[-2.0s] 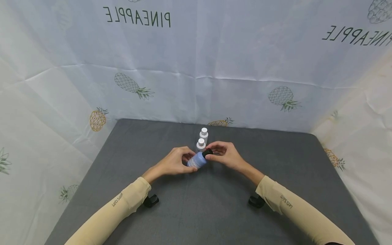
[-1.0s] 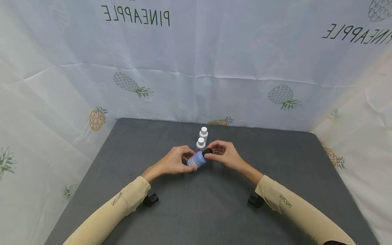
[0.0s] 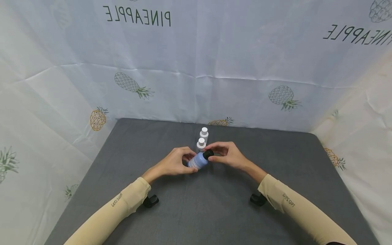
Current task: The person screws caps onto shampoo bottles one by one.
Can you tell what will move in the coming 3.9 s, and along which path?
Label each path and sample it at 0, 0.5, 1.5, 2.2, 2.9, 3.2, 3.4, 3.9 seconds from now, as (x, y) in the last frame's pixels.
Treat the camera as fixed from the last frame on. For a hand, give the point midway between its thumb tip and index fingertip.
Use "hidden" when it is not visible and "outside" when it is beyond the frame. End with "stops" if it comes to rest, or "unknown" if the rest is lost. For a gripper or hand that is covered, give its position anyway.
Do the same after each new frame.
right hand: (207, 156) (207, 155) (206, 156) (206, 156) (205, 155) (207, 153) (210, 153) (215, 152)

